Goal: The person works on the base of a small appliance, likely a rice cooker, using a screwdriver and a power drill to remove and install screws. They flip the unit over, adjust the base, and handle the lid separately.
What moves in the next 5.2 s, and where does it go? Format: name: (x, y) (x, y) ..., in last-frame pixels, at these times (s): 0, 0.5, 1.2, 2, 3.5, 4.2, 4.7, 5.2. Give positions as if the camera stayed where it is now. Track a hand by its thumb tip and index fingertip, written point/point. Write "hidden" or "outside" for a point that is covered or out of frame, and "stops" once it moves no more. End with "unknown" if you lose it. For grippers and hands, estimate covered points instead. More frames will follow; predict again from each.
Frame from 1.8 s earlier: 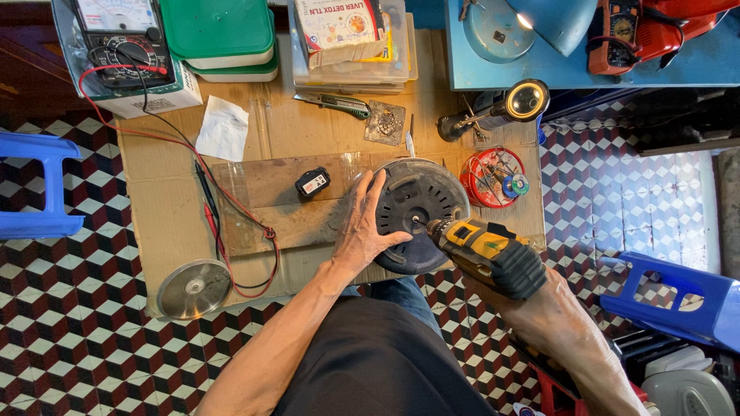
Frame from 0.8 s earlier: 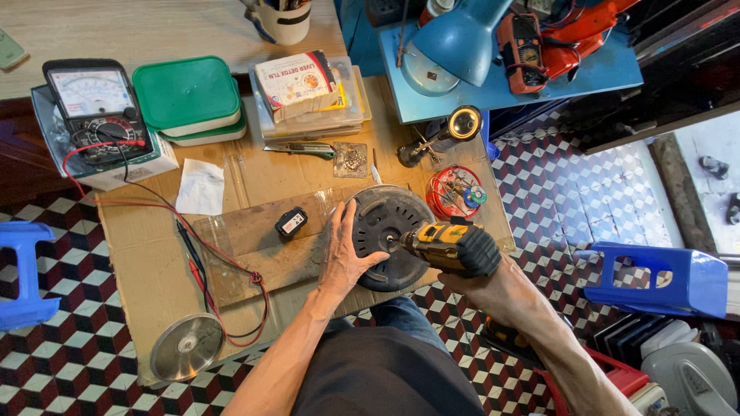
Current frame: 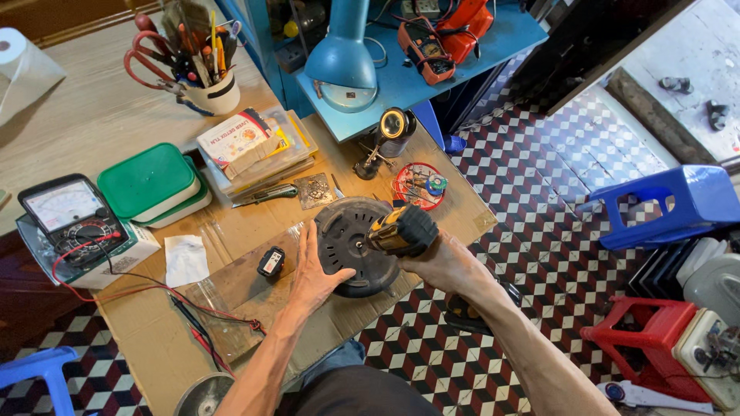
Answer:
yellow and black cordless drill: (407, 235) (411, 246) (404, 243) (397, 251) (418, 243) (421, 246) (385, 235) (377, 235)
left hand: (360, 270)/(310, 211) (360, 289)/(309, 208) (355, 287)/(308, 209) (352, 287)/(305, 208) (342, 231)/(307, 198) (347, 227)/(310, 199) (349, 238)/(310, 200) (349, 239)/(310, 199)
right hand: (401, 265)/(401, 245) (377, 264)/(384, 265) (375, 262)/(382, 266) (374, 271)/(385, 279) (397, 267)/(400, 258) (399, 271)/(404, 262) (377, 255)/(388, 246) (370, 255)/(382, 239)

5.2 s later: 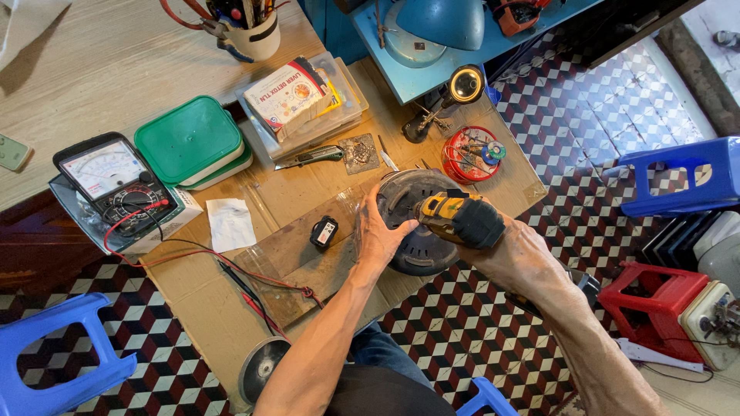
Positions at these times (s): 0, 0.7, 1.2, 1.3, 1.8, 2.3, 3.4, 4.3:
yellow and black cordless drill: (466, 223) (464, 211) (457, 209) (455, 212) (459, 203) (478, 211) (526, 128) (501, 129)
left hand: (423, 220)/(379, 173) (424, 218)/(378, 172) (429, 219)/(381, 171) (429, 219)/(380, 170) (430, 218)/(381, 170) (421, 220)/(382, 178) (405, 229)/(348, 212) (421, 214)/(359, 200)
right hand: (460, 245)/(468, 226) (463, 240)/(476, 231) (461, 242)/(467, 216) (463, 243)/(464, 212) (468, 238)/(470, 211) (496, 244)/(495, 224) (524, 117)/(520, 126) (522, 127)/(524, 118)

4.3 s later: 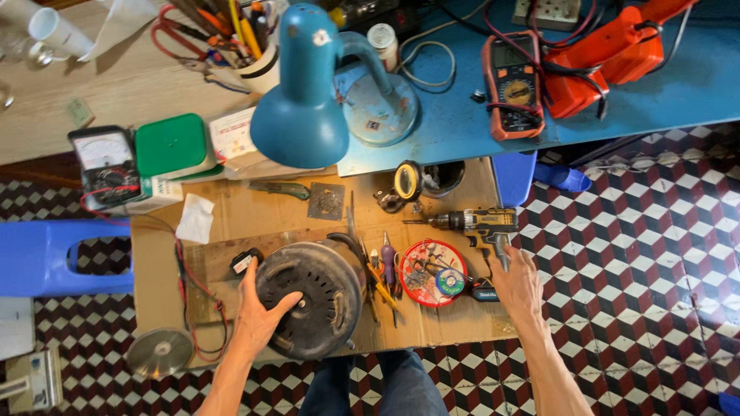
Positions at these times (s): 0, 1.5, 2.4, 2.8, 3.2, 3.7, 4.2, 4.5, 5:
steel electric kettle with black base: (310, 297) (271, 292) (271, 289) (267, 289) (266, 286) (264, 289) (268, 287) stops
round steel lid: (161, 351) (161, 351) (161, 351) (161, 351) (161, 351) (161, 351) (163, 353) (173, 316) (313, 271)
left hand: (301, 294)/(252, 253) (281, 349)/(232, 273) (284, 341)/(244, 281) (268, 331)/(243, 283) (259, 322)/(239, 282) (160, 349)/(179, 355) (123, 364)/(115, 361) (123, 350)/(115, 344) (270, 311)/(265, 296)
right hand: (483, 249)/(498, 238) (342, 240)/(326, 239) (343, 259)/(336, 253) (340, 267)/(339, 260) (336, 251)/(333, 249) (339, 249)/(336, 248) (357, 267)/(358, 267) (359, 291)/(362, 281) (313, 274)/(325, 252)

